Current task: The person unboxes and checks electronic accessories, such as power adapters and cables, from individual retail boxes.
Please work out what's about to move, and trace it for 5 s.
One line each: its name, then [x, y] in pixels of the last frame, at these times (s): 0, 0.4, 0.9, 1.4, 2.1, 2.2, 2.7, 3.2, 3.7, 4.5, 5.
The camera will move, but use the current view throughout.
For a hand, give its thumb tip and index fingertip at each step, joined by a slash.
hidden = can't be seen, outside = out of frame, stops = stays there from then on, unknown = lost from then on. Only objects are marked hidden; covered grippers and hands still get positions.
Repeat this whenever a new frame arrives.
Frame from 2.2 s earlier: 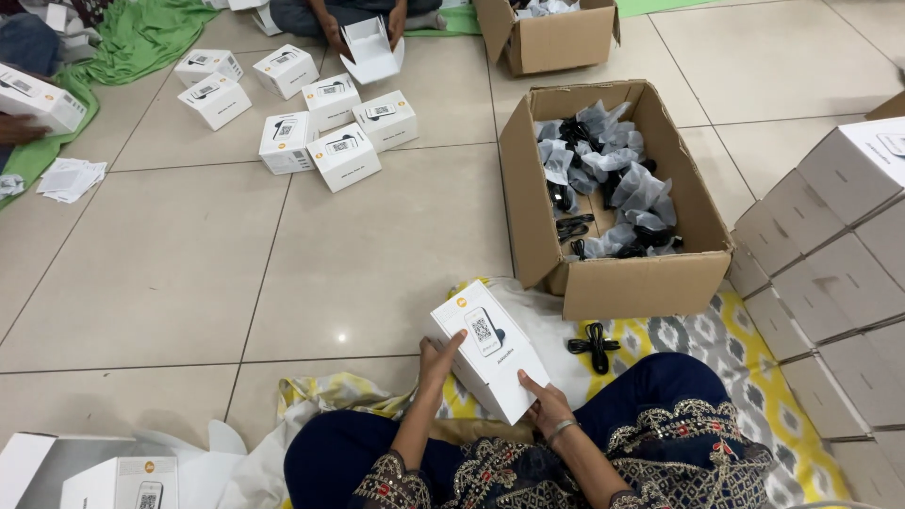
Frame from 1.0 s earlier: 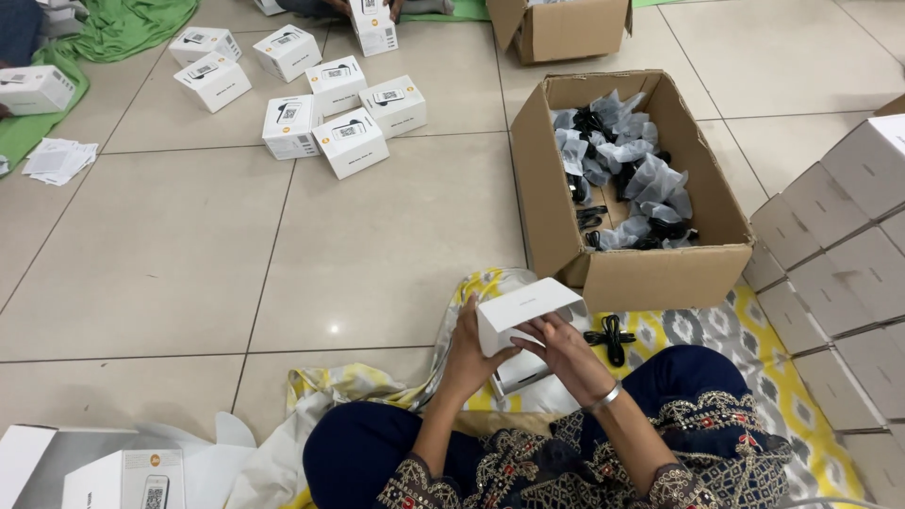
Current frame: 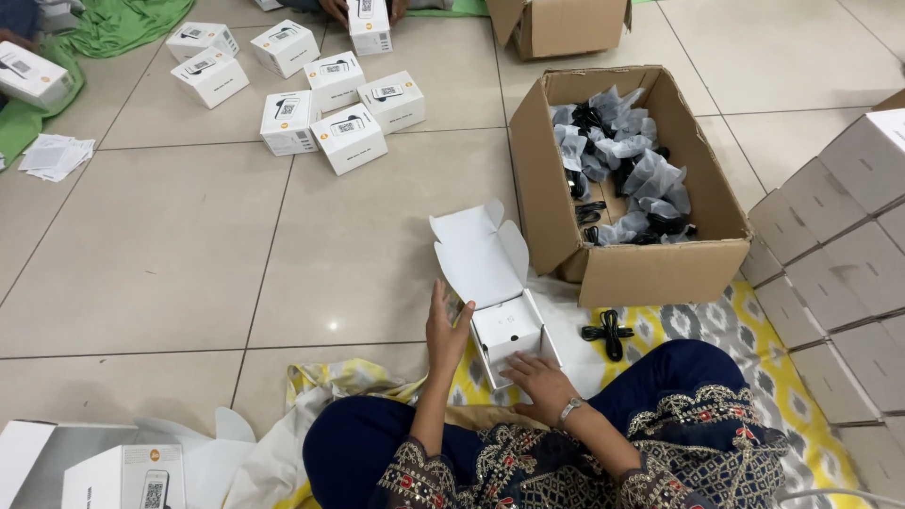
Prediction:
white retail box with QR code print: [506, 322] [502, 322] [498, 319] [503, 320] [506, 321] [507, 320] [504, 320] [499, 316] [500, 301] stops
coiled black cable: [611, 335] [611, 335] [611, 335] [611, 335] [596, 327] [584, 336] [575, 320] [490, 336] hidden hidden [482, 332]
power adapter in translucent wrap: hidden hidden hidden hidden hidden hidden hidden hidden hidden [602, 208] [569, 278]
left hand: [474, 303]/[438, 280] [488, 340]/[468, 318] [483, 326]/[471, 314] [491, 327]/[474, 309] [491, 333]/[477, 308] [491, 337]/[482, 313] [489, 336]/[483, 318] [478, 343]/[482, 317] [581, 231]/[581, 219] [604, 206]/[593, 199] [552, 262]/[550, 263]
right hand: [513, 412]/[503, 371] [501, 357]/[498, 328] [515, 346]/[491, 301] [523, 359]/[506, 339] [599, 339]/[607, 322] [593, 337]/[592, 326] [583, 318]/[582, 302] [505, 340]/[492, 325] [622, 269]/[621, 263] [676, 251]/[666, 248] [598, 288]/[583, 266]

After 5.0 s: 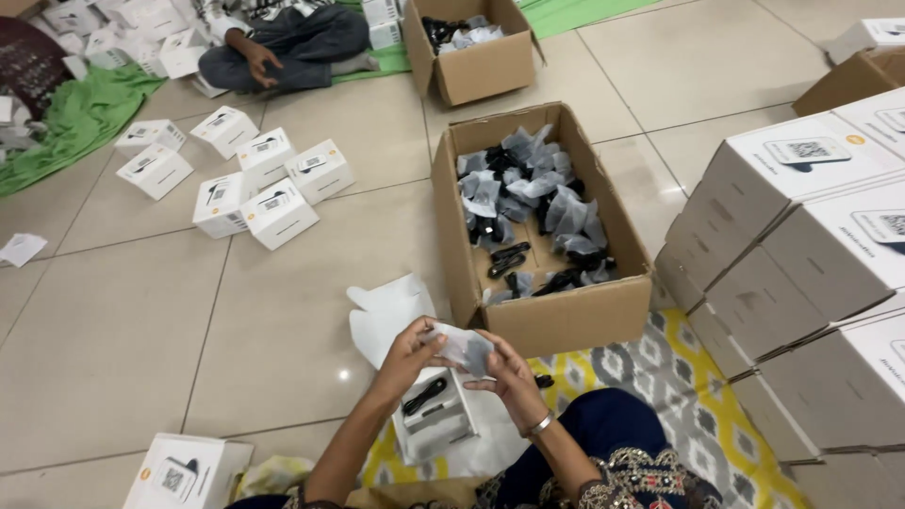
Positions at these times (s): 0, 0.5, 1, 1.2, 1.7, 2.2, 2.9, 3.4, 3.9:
power adapter in translucent wrap: [464, 348] [432, 396] [434, 402] [423, 396] [419, 393] [424, 408] stops
left hand: [441, 336]/[445, 334] [411, 411]/[399, 395] [435, 416]/[429, 398] [422, 406]/[415, 386] [413, 391]/[400, 386] [420, 409]/[408, 396] [418, 432]/[412, 412] [411, 412]/[411, 403] [415, 412]/[412, 405]
right hand: [493, 356]/[483, 331] [454, 410]/[453, 385] [453, 396]/[446, 383] [453, 369]/[446, 366] [465, 355]/[444, 330] [437, 425]/[423, 393] [436, 419]/[423, 387] [427, 417]/[428, 402] [428, 415]/[426, 403]

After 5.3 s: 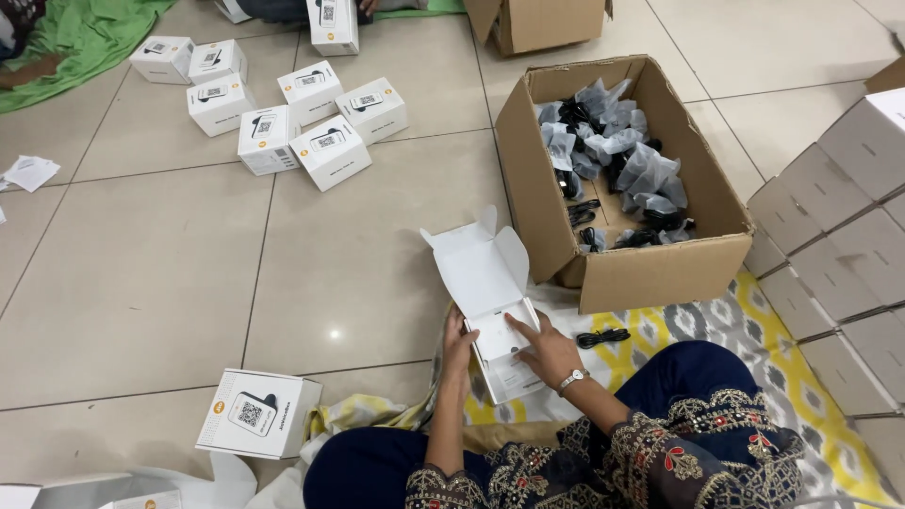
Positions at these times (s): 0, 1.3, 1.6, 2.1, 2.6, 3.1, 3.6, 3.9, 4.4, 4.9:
white retail box with QR code print: [501, 325] [520, 349] [522, 348] [518, 361] [520, 353] [519, 326] [513, 330] [510, 329] [519, 350] [733, 232]
left hand: [478, 338]/[463, 299] [457, 317]/[477, 301] [464, 320]/[467, 304] [483, 355]/[465, 312] [492, 350]/[492, 353] [473, 312]/[476, 315] [466, 297]/[483, 317] [477, 328]/[466, 325] [491, 360]/[467, 334] [667, 278]/[674, 212]
right hand: [518, 359]/[507, 316] [542, 372]/[541, 363] [590, 331]/[566, 334] [535, 366]/[546, 341] [545, 342]/[544, 342] [569, 302]/[542, 309] [562, 284]/[547, 304] [532, 304]/[546, 307] [549, 367]/[545, 306] [714, 313]/[767, 267]

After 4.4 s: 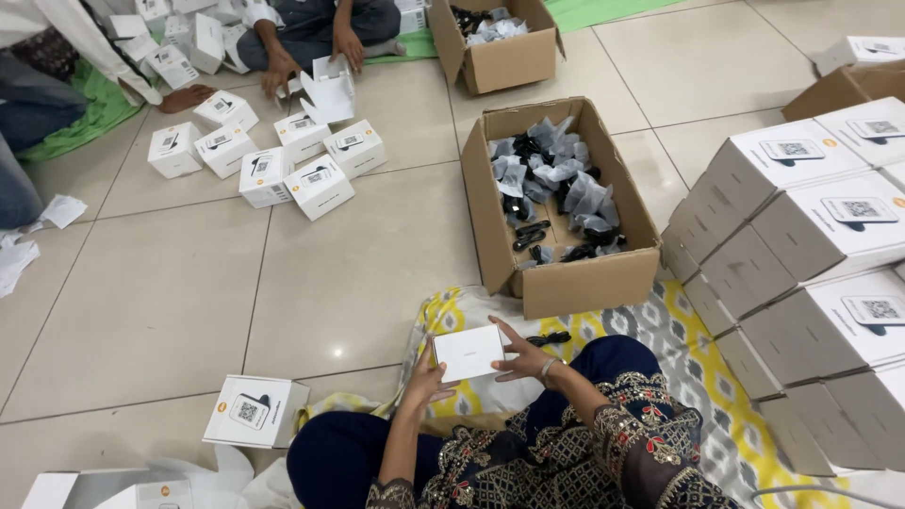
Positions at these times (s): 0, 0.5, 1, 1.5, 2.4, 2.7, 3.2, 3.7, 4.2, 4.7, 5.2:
white retail box with QR code print: [470, 353] [597, 256] outside outside hidden hidden hidden hidden hidden hidden hidden
white retail box with QR code print: [256, 411] [256, 411] hidden hidden [237, 411] [259, 399] [297, 339] [409, 351] [475, 359] [465, 360] [461, 362]
left hand: [450, 364]/[432, 342] [556, 292]/[553, 243] [835, 318]/[849, 269] [720, 325]/[727, 289] [312, 368]/[267, 356] [303, 401]/[238, 363] [347, 348]/[281, 308] [423, 351]/[373, 325] [460, 346]/[426, 336] [444, 342]/[438, 350] [440, 343]/[413, 345]
right hand: [490, 366]/[491, 316] [595, 317]/[630, 281] [874, 359]/outside [876, 345]/outside [391, 413]/[368, 392] [389, 405]/[380, 395] [385, 398]/[373, 393] [434, 414]/[438, 386] [507, 362]/[512, 353] [503, 357]/[492, 362] [495, 366]/[500, 371]

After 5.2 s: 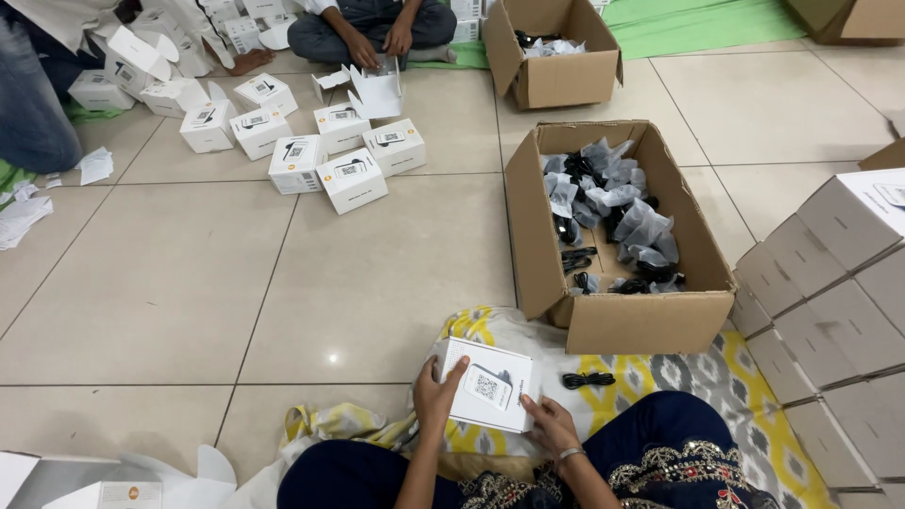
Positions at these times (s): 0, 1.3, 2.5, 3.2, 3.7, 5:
white retail box with QR code print: [489, 386] [488, 365] [493, 373] [476, 376] [468, 372] [478, 377]
coiled black cable: [588, 379] [588, 379] [588, 379] [588, 379] [588, 379] [540, 373]
left hand: [468, 361]/[433, 360] [524, 422]/[511, 359] [456, 369]/[444, 364] [417, 345]/[380, 325] [481, 396]/[483, 380] [499, 386]/[485, 363]
right hand: [525, 397]/[527, 403] [558, 395]/[528, 388] [487, 428]/[476, 398] [498, 450]/[471, 410] [504, 419]/[495, 407] [536, 384]/[533, 369]

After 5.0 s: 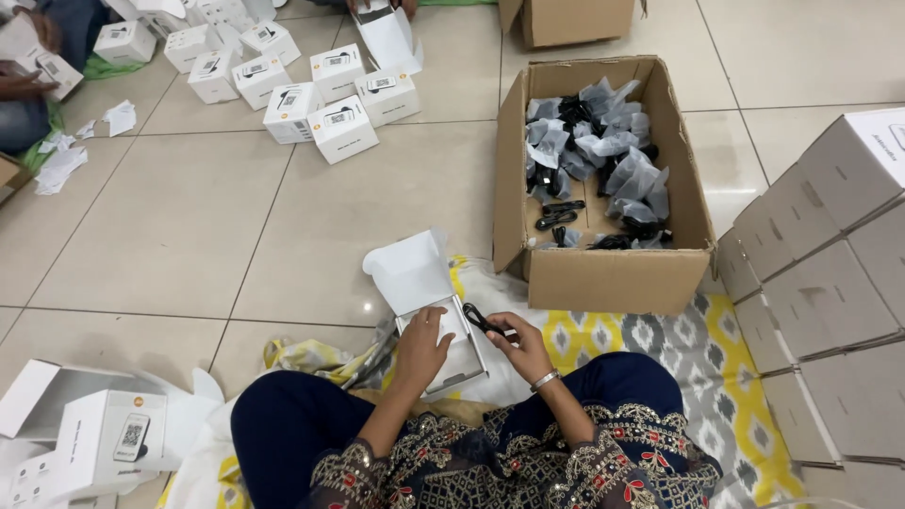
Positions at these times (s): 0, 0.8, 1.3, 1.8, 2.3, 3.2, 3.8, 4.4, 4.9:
coiled black cable: [488, 324] [487, 334] [500, 321] [494, 329] [516, 339] stops
white cardboard insert: [450, 344] [450, 345] [445, 342] [452, 346] [444, 352] [461, 350] [477, 351] [483, 332] [454, 362]
left hand: [452, 335]/[441, 312] [442, 355]/[426, 319] [443, 364]/[448, 356] [450, 355]/[443, 331] [430, 346]/[430, 331] [450, 355]/[449, 348] [470, 342]/[471, 334] [452, 383]/[439, 318] [430, 343]/[432, 322]
right hand: [489, 335]/[489, 321] [495, 341]/[494, 336] [500, 333]/[504, 323] [497, 338]/[497, 325] [459, 368]/[458, 353] [473, 365]/[476, 324] [490, 369]/[483, 314] [495, 351]/[514, 304] [479, 382]/[468, 326]

